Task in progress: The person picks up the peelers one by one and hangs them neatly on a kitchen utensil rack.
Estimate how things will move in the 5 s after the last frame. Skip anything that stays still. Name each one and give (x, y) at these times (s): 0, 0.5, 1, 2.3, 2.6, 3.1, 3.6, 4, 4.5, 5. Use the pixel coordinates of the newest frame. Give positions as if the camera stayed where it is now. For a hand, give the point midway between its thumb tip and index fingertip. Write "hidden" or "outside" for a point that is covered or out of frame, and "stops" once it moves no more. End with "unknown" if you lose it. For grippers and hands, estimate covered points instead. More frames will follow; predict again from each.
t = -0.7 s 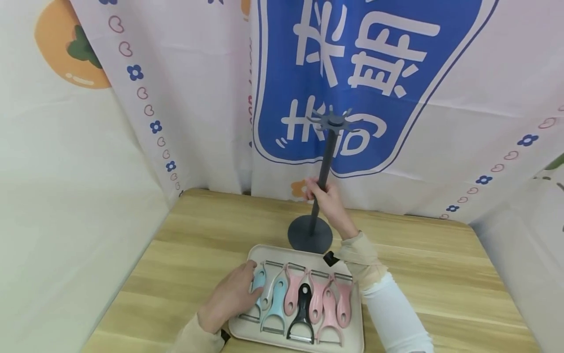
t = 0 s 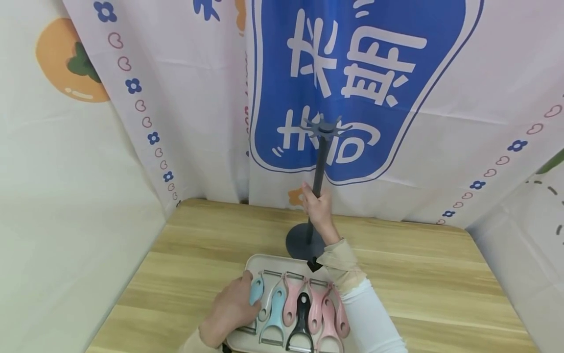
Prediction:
light blue peeler: (256, 294) (253, 275) (261, 238) (297, 163) (301, 159) (307, 157) (310, 158) (312, 159) stops
left hand: (248, 287) (248, 270) (256, 234) (291, 161) (293, 158) (299, 159) (302, 160) (304, 161) (297, 170) (276, 205)

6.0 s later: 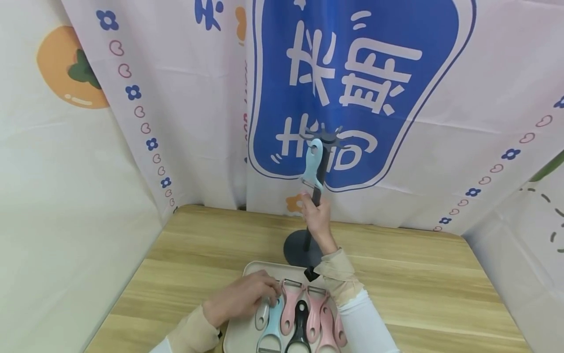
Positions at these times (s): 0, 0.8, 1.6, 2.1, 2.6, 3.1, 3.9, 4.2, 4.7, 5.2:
white peeler: (263, 312) (261, 310) (265, 290) (267, 267) (271, 245) (271, 224) (275, 167) (276, 160) (284, 149) (290, 149)
left hand: (261, 300) (254, 299) (253, 282) (259, 269) (265, 250) (265, 228) (267, 174) (269, 165) (275, 158) (281, 156)

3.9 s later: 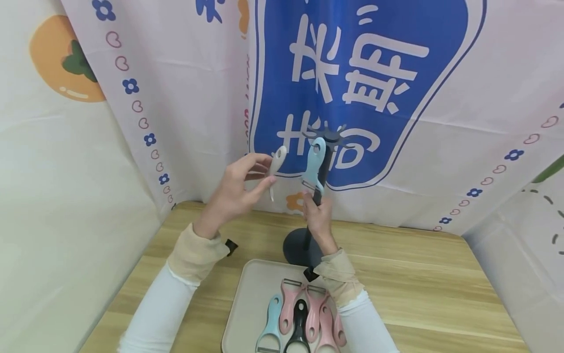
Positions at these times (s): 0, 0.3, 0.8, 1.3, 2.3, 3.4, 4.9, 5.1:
white peeler: (276, 166) (277, 159) (286, 147) (292, 147) (303, 151) (305, 157) stops
left hand: (268, 172) (271, 163) (277, 156) (282, 155) (293, 157) (292, 162) (277, 281) (274, 293)

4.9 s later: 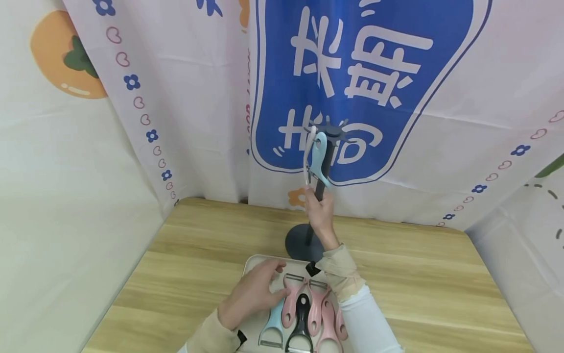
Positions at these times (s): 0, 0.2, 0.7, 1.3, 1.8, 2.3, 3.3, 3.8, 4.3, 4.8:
light blue peeler: (275, 319) (275, 319) (277, 309) (276, 307) (276, 303) (271, 283) (275, 242) (278, 218) (279, 192) (283, 178)
left hand: (280, 276) (276, 288) (273, 301) (272, 303) (270, 300) (268, 278) (271, 239) (272, 215) (273, 190) (277, 179)

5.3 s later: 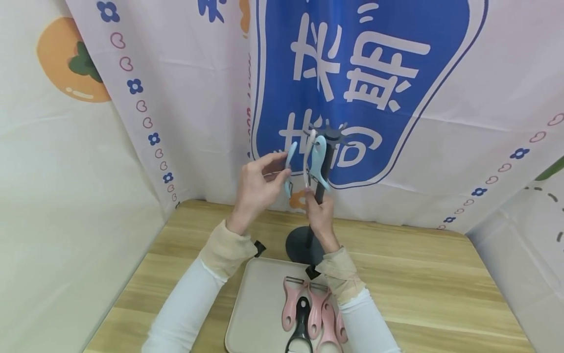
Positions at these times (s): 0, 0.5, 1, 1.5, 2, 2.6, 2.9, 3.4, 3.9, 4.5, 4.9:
light blue peeler: (288, 165) (295, 145) (304, 134) (308, 138) (309, 139) (308, 143) (305, 153) stops
left hand: (282, 164) (288, 144) (295, 139) (299, 140) (300, 144) (298, 150) (292, 158) (283, 212) (294, 274) (293, 298) (290, 302)

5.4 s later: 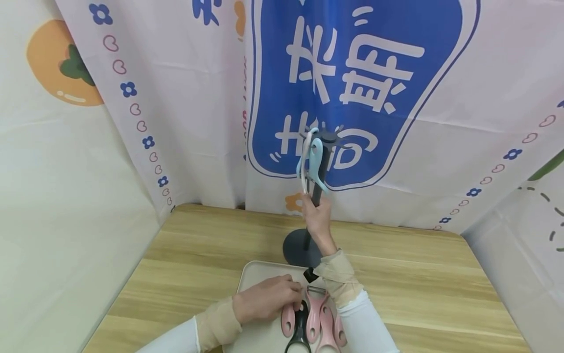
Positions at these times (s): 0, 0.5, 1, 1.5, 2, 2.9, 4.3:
pink peeler: (288, 314) (286, 310) (284, 291) (277, 248) (276, 213) (290, 157) (313, 132)
left hand: (285, 304) (278, 302) (276, 284) (276, 251) (267, 214) (282, 161) (299, 144)

